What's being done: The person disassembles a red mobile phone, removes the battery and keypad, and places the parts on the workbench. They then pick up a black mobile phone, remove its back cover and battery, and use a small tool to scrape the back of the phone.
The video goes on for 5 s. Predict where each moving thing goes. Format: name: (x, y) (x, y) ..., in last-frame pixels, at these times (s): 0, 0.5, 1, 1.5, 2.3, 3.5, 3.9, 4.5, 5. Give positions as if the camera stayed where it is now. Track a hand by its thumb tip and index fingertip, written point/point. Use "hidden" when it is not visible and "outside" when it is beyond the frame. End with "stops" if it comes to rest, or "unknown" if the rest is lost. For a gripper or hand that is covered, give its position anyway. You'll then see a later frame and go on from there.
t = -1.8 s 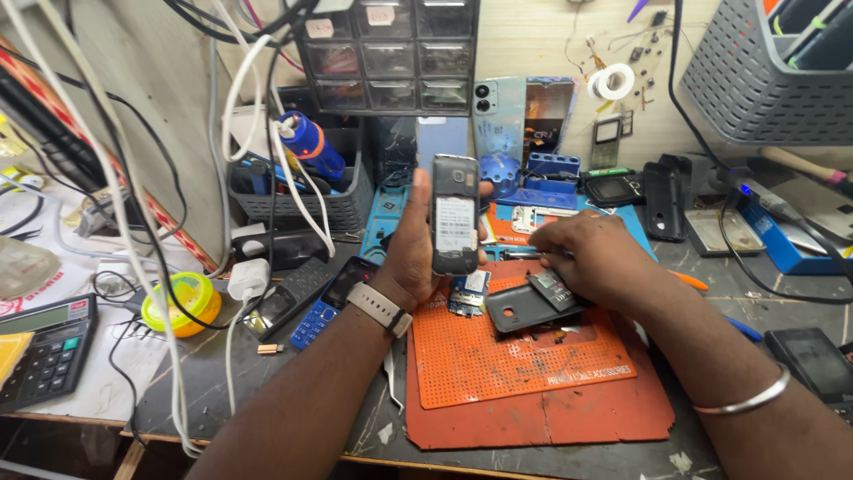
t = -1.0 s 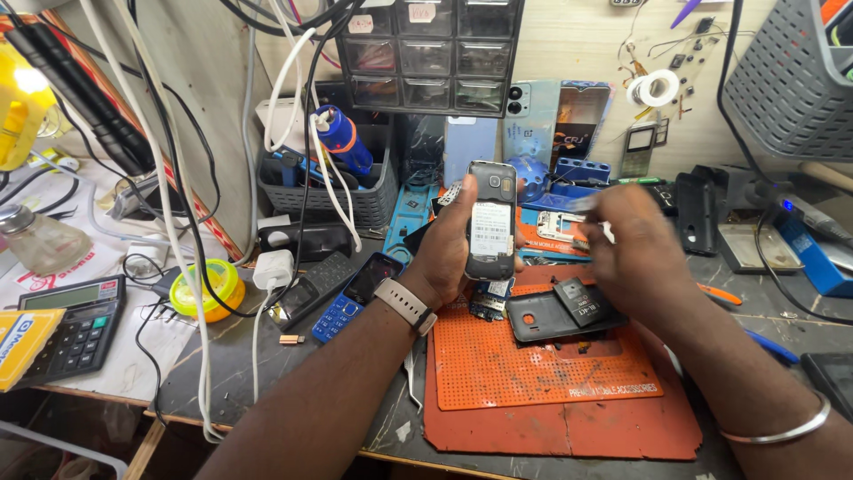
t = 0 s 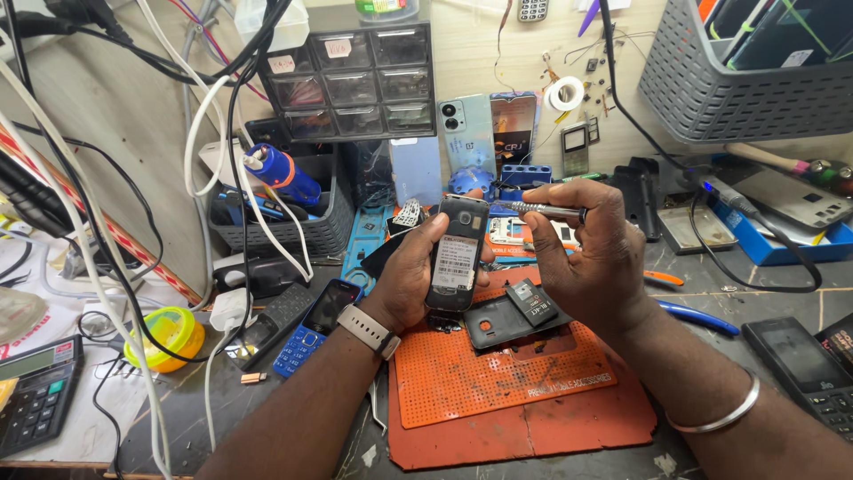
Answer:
black mobile phone with back cover off: (457, 255) (453, 256) (453, 258) (456, 258) (453, 259) (454, 256) (454, 257) (451, 260) (441, 292)
small metal screwdriver: (536, 208) (530, 214) (524, 213) (520, 214) (537, 221) hidden (526, 216) (536, 221) (525, 260)
left hand: (436, 214)/(474, 198) (435, 213)/(475, 202) (437, 213)/(473, 209) (442, 215)/(477, 200) (445, 219)/(476, 207) (445, 218)/(472, 233) (445, 216)/(477, 207) (443, 219)/(478, 211) (449, 223)/(490, 280)
right hand: (530, 214)/(557, 190) (523, 221)/(552, 199) (521, 219)/(540, 203) (516, 225)/(535, 204) (529, 224)/(535, 205) (542, 223)/(549, 220) (519, 222)/(536, 198) (527, 228)/(538, 199) (531, 262)/(529, 225)

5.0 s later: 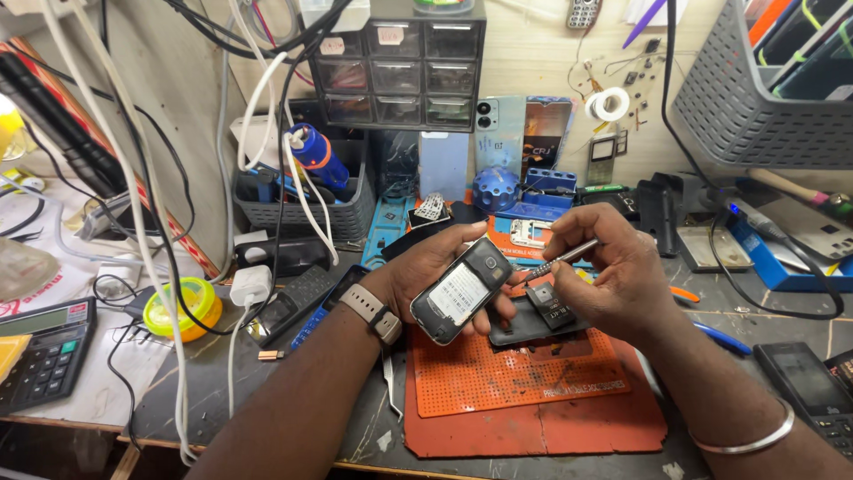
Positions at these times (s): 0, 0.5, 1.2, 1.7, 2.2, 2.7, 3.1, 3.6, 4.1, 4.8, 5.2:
black mobile phone with back cover off: (461, 291) (466, 297) (467, 303) (466, 302) (465, 303) (468, 282) (457, 260) (466, 265) stops
small metal screwdriver: (549, 265) (543, 275) (560, 241) (554, 245) (540, 247) (564, 233) (535, 257) (520, 263) (516, 259) (515, 264) (509, 271)
left hand: (474, 222)/(511, 282) (473, 215)/(515, 290) (473, 217)/(528, 276) (470, 214)/(529, 276) (463, 213)/(523, 276) (486, 223)/(511, 260) (442, 200)/(486, 216) (454, 206)/(494, 223) stops
right hand: (556, 268)/(557, 231) (546, 277)/(543, 247) (557, 251)/(567, 225) (550, 254)/(557, 231) (531, 261)/(546, 225) (560, 237)/(570, 221) (531, 269)/(535, 248) (514, 275)/(515, 256) (512, 267)/(511, 247) (503, 270)/(504, 255) (509, 273)/(507, 262)

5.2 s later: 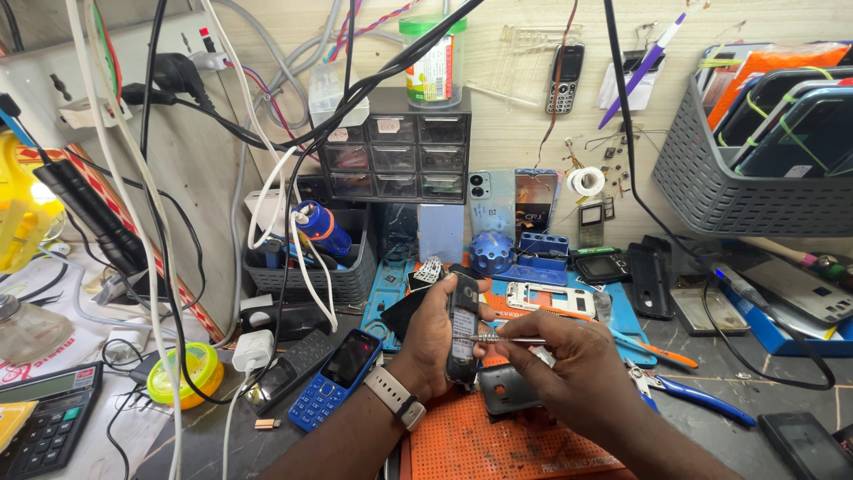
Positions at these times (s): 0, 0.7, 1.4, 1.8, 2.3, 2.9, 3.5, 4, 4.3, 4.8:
small metal screwdriver: (504, 340) (506, 338) (505, 335) (505, 332) (508, 335) (536, 341) (526, 346) (513, 351) (512, 352) (517, 346)
left hand: (449, 276)/(489, 285) (438, 266)/(491, 283) (431, 260)/(488, 282) (435, 260)/(488, 280) (442, 265)/(486, 284) (444, 271)/(490, 289) (452, 272)/(499, 297) (454, 275)/(492, 300) (454, 276)/(487, 298) (454, 274)/(485, 303)
right hand: (503, 342)/(501, 331) (509, 332)/(502, 317) (505, 350)/(500, 321) (511, 345)/(508, 315) (507, 352)/(508, 320) (547, 347)/(547, 338) (541, 354)/(545, 349) (521, 347)/(525, 337) (520, 354)/(520, 332) (522, 347)/(525, 335)

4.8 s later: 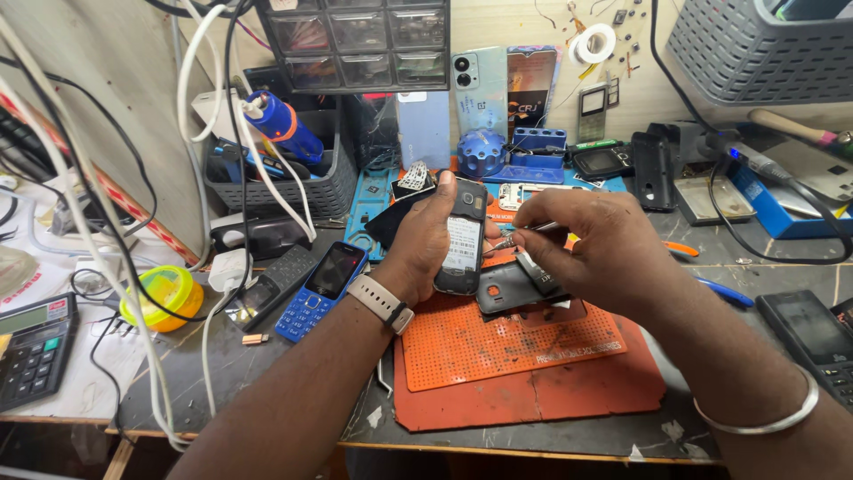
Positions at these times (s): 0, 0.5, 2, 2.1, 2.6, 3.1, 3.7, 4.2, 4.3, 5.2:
left hand: (444, 170)/(480, 202) (447, 185)/(487, 207) (430, 177)/(480, 200) (431, 181)/(482, 204) (431, 175)/(478, 201) (431, 175)/(476, 203) (431, 177)/(474, 204) (433, 176)/(476, 204) (435, 178)/(476, 203) (436, 181)/(484, 219)
right hand: (520, 238)/(523, 227) (523, 226)/(537, 229) (511, 260)/(512, 229) (512, 254)/(519, 226) (513, 249)/(518, 223) (518, 245)/(523, 233) (514, 259)/(510, 236) (510, 249)/(517, 232) (514, 240)/(523, 235) (526, 264)/(516, 239)

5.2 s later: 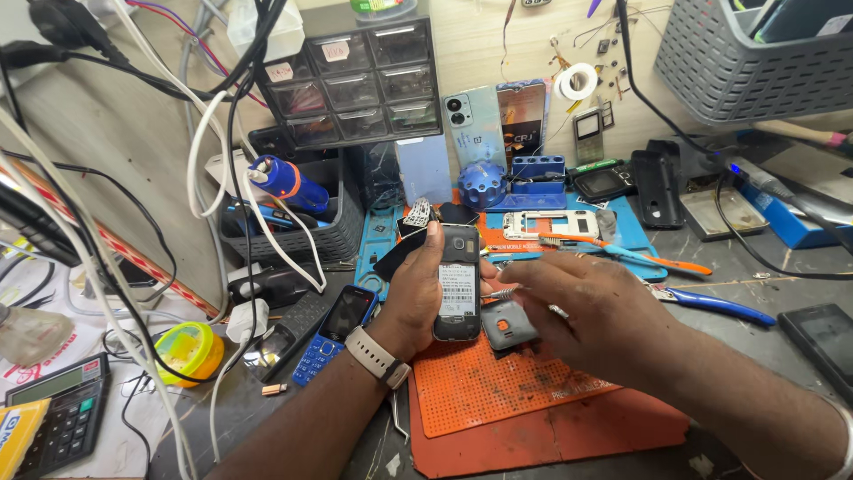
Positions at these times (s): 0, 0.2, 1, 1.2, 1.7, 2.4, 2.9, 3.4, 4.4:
small metal screwdriver: (508, 293) (514, 293) (506, 296) (511, 295) (523, 285) (514, 293) (522, 287) (509, 294) (517, 291)

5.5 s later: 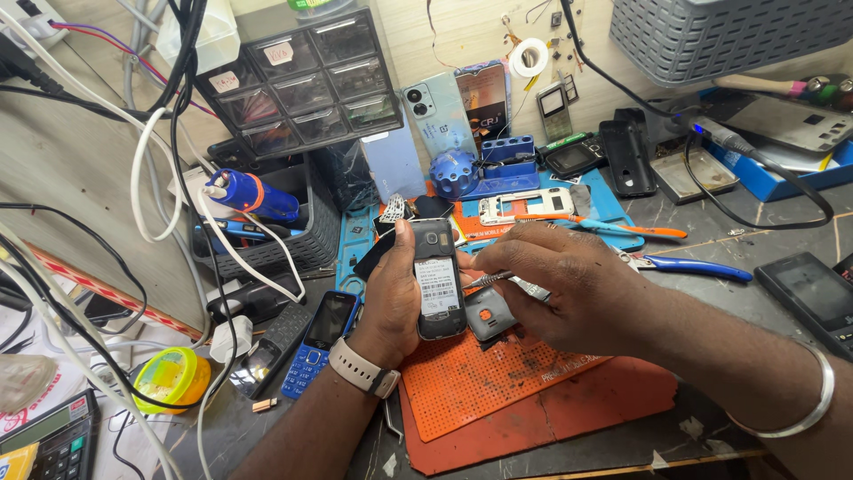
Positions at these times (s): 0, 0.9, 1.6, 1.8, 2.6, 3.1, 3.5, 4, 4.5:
small metal screwdriver: (492, 279) (490, 278) (507, 273) (496, 278) (488, 284) (480, 283) (486, 275) (487, 292) (465, 321)
right hand: (504, 291)/(483, 268) (490, 297)/(471, 246) (511, 283)/(493, 258) (504, 289)/(486, 264) (500, 299)/(468, 260) (497, 288)/(491, 253) (501, 281)/(482, 260) (504, 306)/(481, 291) (478, 331)/(462, 315)

